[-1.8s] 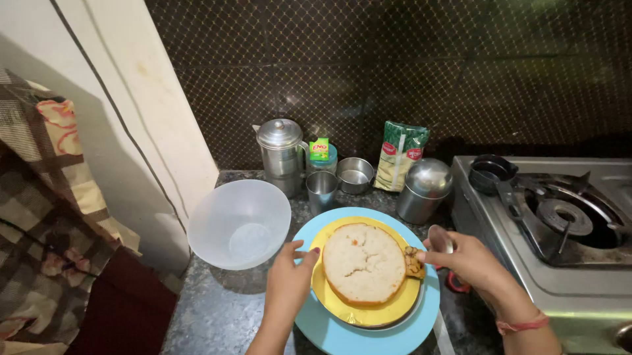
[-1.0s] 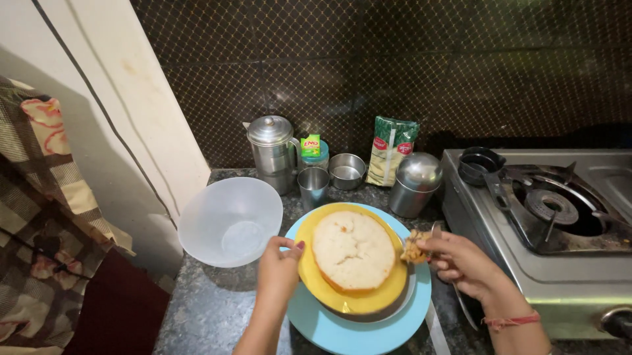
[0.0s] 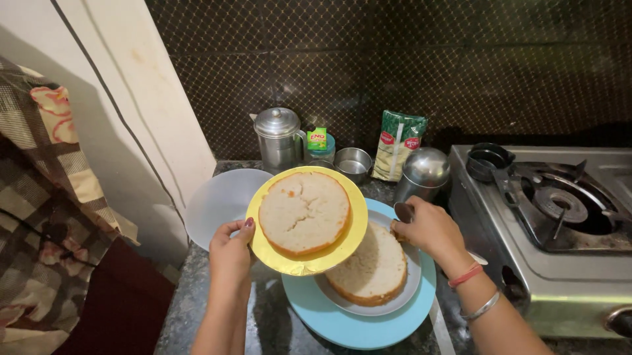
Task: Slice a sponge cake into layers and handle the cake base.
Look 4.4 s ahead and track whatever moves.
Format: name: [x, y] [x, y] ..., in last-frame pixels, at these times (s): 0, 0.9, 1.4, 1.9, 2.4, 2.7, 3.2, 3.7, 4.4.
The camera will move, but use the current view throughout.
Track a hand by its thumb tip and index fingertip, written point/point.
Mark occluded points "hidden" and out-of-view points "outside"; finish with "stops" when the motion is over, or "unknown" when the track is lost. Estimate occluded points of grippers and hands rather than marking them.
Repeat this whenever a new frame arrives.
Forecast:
yellow cake board with sponge layer: [306, 217] [336, 236] [351, 249] [358, 256] [361, 256] [364, 254] [367, 243] stops
steel spoon: [408, 216] [414, 224] [422, 230] [433, 233] [440, 235] [443, 238] [448, 251] stops
left hand: [249, 220]/[251, 223] [280, 228]/[280, 230] [296, 236]/[295, 238] [304, 240]/[301, 242] [309, 243]/[306, 246] [309, 243]/[307, 247] [302, 231]/[311, 230] [312, 228]/[314, 226] [346, 222]/[325, 216]
right hand: [393, 225]/[407, 214] [396, 232]/[412, 221] [407, 234]/[410, 231] [409, 226]/[412, 237] [417, 231]/[419, 238] [419, 236]/[420, 245] stops

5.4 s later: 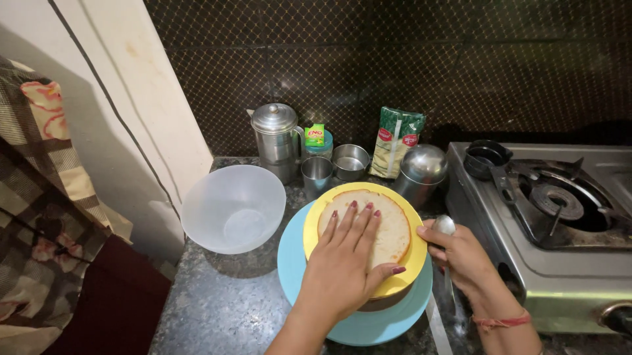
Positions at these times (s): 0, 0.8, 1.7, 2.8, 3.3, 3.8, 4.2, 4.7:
yellow cake board with sponge layer: [373, 235] [404, 223] [508, 204] [441, 184] [439, 186] [437, 188] [455, 183] [526, 184]
steel spoon: [446, 252] [490, 249] [599, 254] [502, 250] [502, 248] [502, 248] [525, 244] [598, 247]
left hand: [400, 266]/[372, 212] [346, 203]/[321, 185] [418, 208]/[416, 180] [307, 253]/[299, 247] [321, 249]/[306, 247] [342, 242]/[319, 239] [351, 241]/[326, 226] [430, 155]/[449, 171]
right hand: [421, 228]/[415, 233] [458, 220]/[453, 224] [554, 221]/[545, 210] [492, 204]/[490, 204] [493, 204]/[490, 205] [493, 203]/[490, 202] [515, 199]/[515, 201] [575, 200]/[568, 205]

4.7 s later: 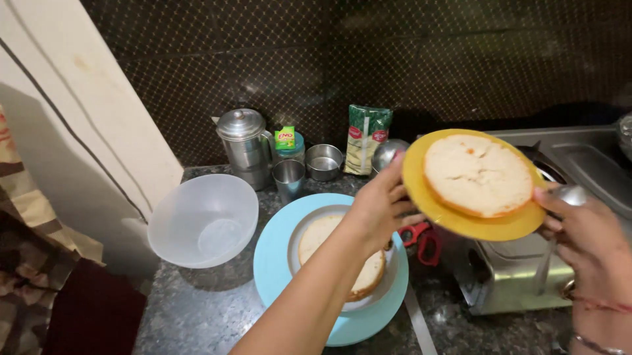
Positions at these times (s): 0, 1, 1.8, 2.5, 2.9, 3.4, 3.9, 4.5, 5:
yellow cake board with sponge layer: [476, 181] [532, 184] [511, 181] stops
steel spoon: [555, 235] [617, 208] [599, 213] [546, 169] [543, 188] stops
left hand: [397, 155]/[419, 169] [474, 149]/[480, 169] [442, 171]/[441, 176] [339, 200]/[345, 198] [336, 201]/[341, 201] [324, 224]/[314, 214] [321, 228]/[307, 220] [309, 222]/[308, 220] [315, 229]/[307, 226]
right hand: [538, 189]/[532, 194] [591, 209]/[617, 201] [531, 164]/[526, 146] [530, 171]/[561, 149] [494, 165]/[511, 144] [365, 246]/[371, 221] [365, 257]/[375, 234] [361, 256]/[376, 233] [374, 234]/[373, 220]

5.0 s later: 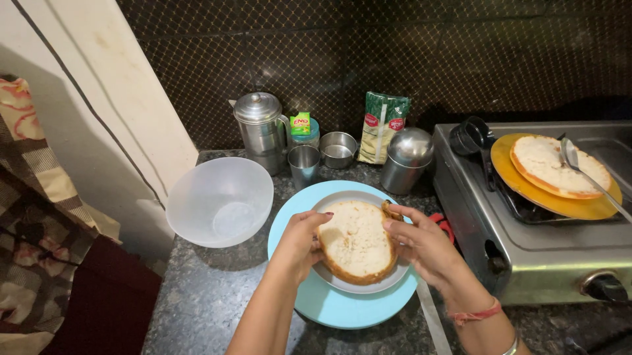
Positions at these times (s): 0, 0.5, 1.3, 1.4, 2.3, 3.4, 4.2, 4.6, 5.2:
round sponge cake layer: [357, 241] [355, 238] [360, 180] [356, 196] [340, 218] [331, 213] [366, 221] [365, 227] [348, 232]
left hand: [328, 216]/[319, 213] [324, 224]/[317, 209] [317, 169]/[326, 164] [316, 186]/[325, 184] [294, 216]/[337, 211] [286, 207]/[333, 192] [330, 175]/[334, 174] [337, 215]/[343, 215] [323, 219]/[327, 216]
right hand: [388, 223]/[387, 209] [388, 228]/[382, 216] [412, 173]/[397, 159] [404, 187]/[389, 176] [320, 275]/[314, 245] [349, 267]/[345, 217] [416, 215]/[385, 202] [411, 215]/[384, 205] [398, 217]/[377, 213]

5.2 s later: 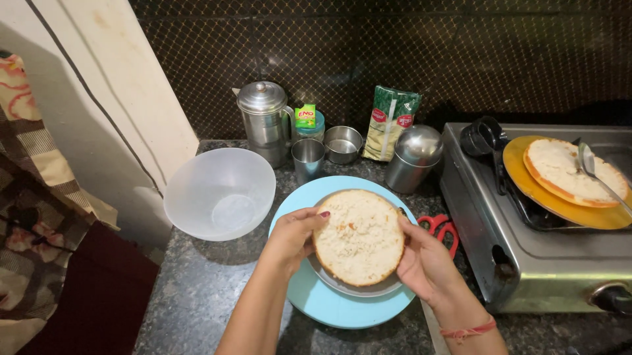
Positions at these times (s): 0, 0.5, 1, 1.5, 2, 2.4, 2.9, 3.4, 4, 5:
round sponge cake layer: [358, 238] [358, 239] [359, 240] [359, 240] [360, 239] [360, 240] [361, 240] [362, 240] [362, 179] [353, 222]
left hand: [327, 217]/[331, 213] [327, 218]/[331, 212] [324, 220]/[329, 214] [326, 223]/[330, 216] [327, 222]/[330, 214] [327, 219]/[331, 218] [326, 216]/[332, 218] [331, 222]/[332, 216] [310, 188]/[338, 184] [297, 211]/[341, 198]
right hand: [406, 218]/[383, 212] [395, 233]/[393, 221] [397, 229]/[393, 219] [397, 228]/[392, 219] [397, 228]/[393, 218] [398, 226]/[392, 219] [399, 224]/[392, 219] [396, 226]/[393, 218] [372, 173]/[371, 155] [349, 274]/[345, 225]

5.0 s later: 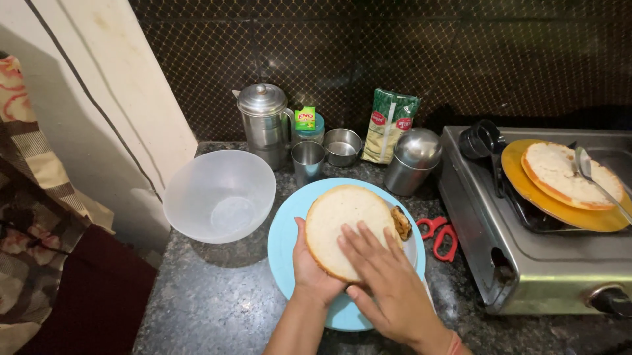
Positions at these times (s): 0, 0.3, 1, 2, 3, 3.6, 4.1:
right hand: [348, 287]/[344, 236] [354, 283]/[343, 237] [395, 235]/[388, 219] [403, 236]/[393, 213] [341, 258]/[340, 205] [380, 252]/[380, 217] [339, 263]/[357, 215]

